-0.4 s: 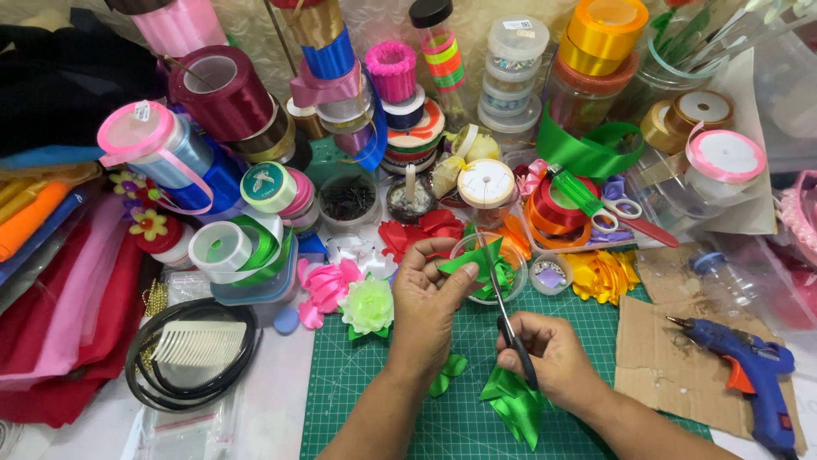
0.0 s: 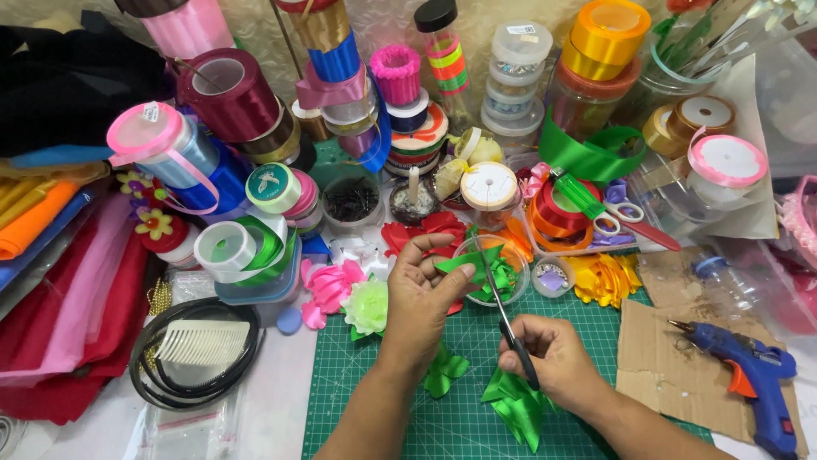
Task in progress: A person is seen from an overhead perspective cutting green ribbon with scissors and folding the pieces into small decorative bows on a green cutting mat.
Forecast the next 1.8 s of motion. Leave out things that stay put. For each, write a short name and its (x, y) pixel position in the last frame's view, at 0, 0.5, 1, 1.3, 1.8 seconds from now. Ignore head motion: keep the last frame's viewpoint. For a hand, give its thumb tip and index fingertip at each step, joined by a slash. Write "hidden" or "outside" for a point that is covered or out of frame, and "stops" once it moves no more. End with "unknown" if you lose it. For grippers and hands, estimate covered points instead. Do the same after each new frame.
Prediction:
black-handled scissors: (507, 325) (507, 324) (526, 335) (526, 335) (571, 258)
folded green ribbon piece: (465, 264) (461, 265) (474, 266) (474, 266) (486, 270)
left hand: (472, 268)/(454, 240) (469, 267)/(454, 240) (481, 272)/(470, 248) (479, 269)/(469, 249) (502, 295)/(487, 259)
right hand: (495, 358)/(505, 357) (500, 360)/(512, 361) (521, 371)/(536, 373) (521, 367)/(540, 375) (532, 303)/(535, 291)

